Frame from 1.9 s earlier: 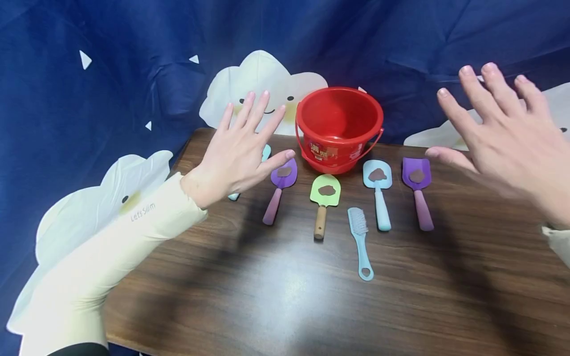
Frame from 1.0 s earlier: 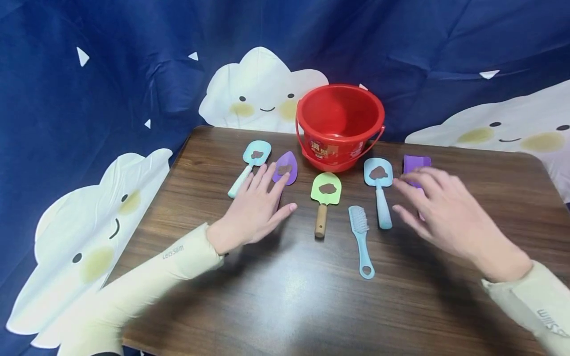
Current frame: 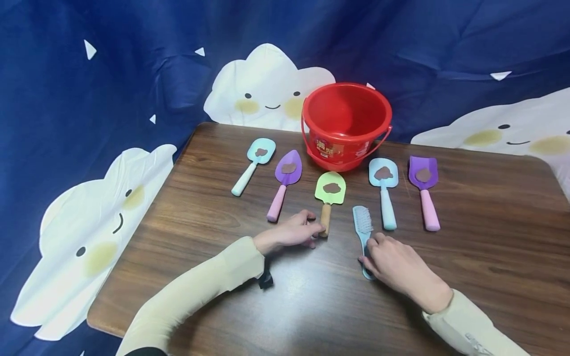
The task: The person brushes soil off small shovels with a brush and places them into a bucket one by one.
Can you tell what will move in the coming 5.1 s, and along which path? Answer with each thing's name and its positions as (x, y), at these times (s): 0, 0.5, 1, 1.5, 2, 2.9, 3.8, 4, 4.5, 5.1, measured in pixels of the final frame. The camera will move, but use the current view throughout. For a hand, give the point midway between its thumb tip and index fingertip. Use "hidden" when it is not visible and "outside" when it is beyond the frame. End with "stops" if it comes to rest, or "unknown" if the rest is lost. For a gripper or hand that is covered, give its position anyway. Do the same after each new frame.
green shovel with wooden handle: (328, 201) (328, 201) (328, 201) (329, 201) (325, 202) (327, 214) (329, 214) (328, 218) stops
light blue brush: (364, 240) (364, 240) (361, 247) (359, 246) (368, 237) (378, 206) (366, 200) (364, 200) (352, 210) (352, 210)
left hand: (326, 222) (332, 222) (333, 218) (336, 215) (335, 219) (333, 238) (341, 225) (342, 230) (342, 237) (341, 240)
right hand: (373, 256) (376, 254) (377, 260) (376, 259) (381, 251) (390, 219) (379, 208) (376, 207) (362, 217) (364, 214)

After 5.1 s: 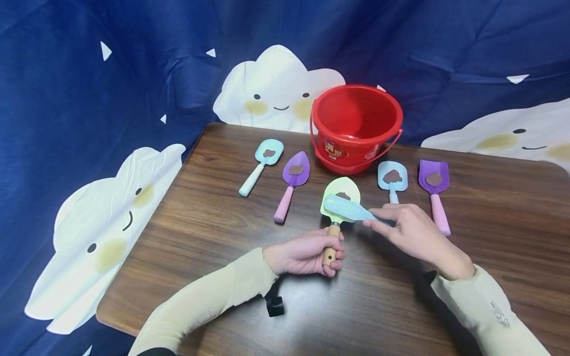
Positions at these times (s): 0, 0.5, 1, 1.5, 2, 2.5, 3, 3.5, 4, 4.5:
light blue brush: (362, 214) (363, 207) (364, 195) (359, 207) (365, 206) (369, 193) (362, 196) (355, 210) (359, 205) (366, 194)
right hand: (372, 218) (375, 211) (375, 198) (371, 212) (376, 210) (378, 196) (373, 202) (365, 214) (369, 210) (378, 197)

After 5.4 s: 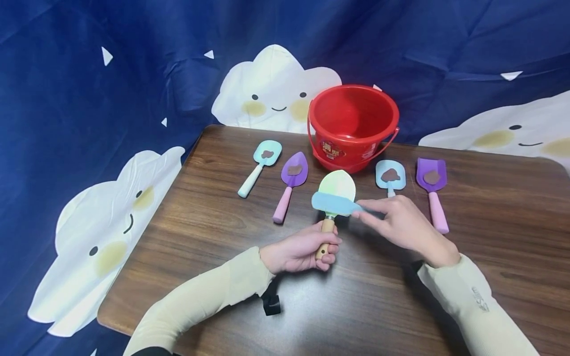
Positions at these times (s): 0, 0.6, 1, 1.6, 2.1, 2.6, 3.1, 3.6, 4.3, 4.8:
light blue brush: (351, 208) (364, 194) (372, 184) (356, 210) (361, 202) (369, 186) (378, 178) (364, 196) (361, 202) (367, 186)
left hand: (345, 237) (345, 247) (346, 250) (350, 240) (347, 242) (347, 247) (348, 247) (348, 241) stops
right hand: (361, 211) (375, 197) (381, 190) (368, 216) (372, 207) (380, 192) (388, 186) (376, 201) (373, 207) (378, 191)

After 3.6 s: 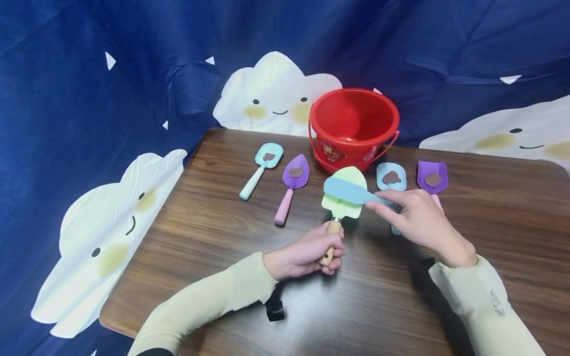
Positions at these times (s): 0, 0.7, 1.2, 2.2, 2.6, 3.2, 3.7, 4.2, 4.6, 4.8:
light blue brush: (365, 198) (361, 204) (368, 188) (359, 203) (363, 198) (375, 179) (364, 193) (358, 204) (364, 195) (368, 188)
left hand: (349, 243) (349, 241) (348, 243) (350, 231) (349, 236) stops
right hand: (376, 203) (373, 209) (379, 194) (370, 208) (372, 202) (383, 184) (375, 196) (369, 209) (374, 199) (378, 193)

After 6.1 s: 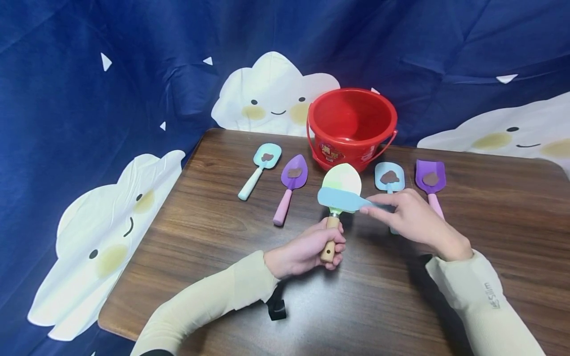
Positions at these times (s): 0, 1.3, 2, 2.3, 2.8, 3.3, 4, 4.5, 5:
green shovel with wooden handle: (336, 213) (336, 212) (337, 214) (337, 214) (337, 214) (334, 211) (331, 209) (323, 205) (332, 209)
light blue brush: (359, 204) (361, 205) (367, 192) (372, 184) (379, 177) (384, 173) (385, 173) (385, 173) (380, 178)
left hand: (349, 236) (348, 237) (348, 240) (348, 241) (348, 241) (349, 233) (340, 221) (338, 220) (342, 222)
right hand: (370, 208) (373, 209) (379, 198) (383, 191) (391, 184) (396, 182) (398, 181) (398, 182) (392, 186)

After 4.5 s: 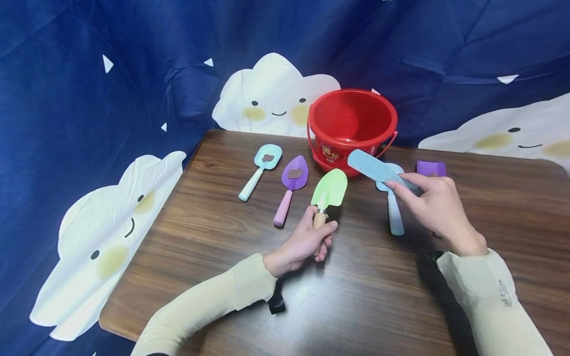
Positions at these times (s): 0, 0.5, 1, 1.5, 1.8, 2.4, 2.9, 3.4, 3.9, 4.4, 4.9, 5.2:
green shovel with wooden handle: (323, 206) (332, 209) (337, 213) (336, 213) (335, 213) (335, 212) (336, 211) (335, 211) (335, 212) (337, 213) (334, 209) (334, 207)
light blue brush: (386, 174) (380, 179) (362, 197) (356, 205) (355, 204) (355, 203) (356, 202) (360, 195) (362, 189) (374, 175) (374, 181) (368, 197)
left hand: (338, 220) (343, 223) (350, 223) (350, 231) (348, 231) (349, 229) (348, 229) (348, 230) (348, 230) (350, 233) (347, 225) (346, 223)
right hand: (398, 183) (392, 187) (374, 202) (366, 210) (365, 209) (364, 209) (365, 207) (368, 199) (372, 193) (383, 184) (383, 188) (377, 203)

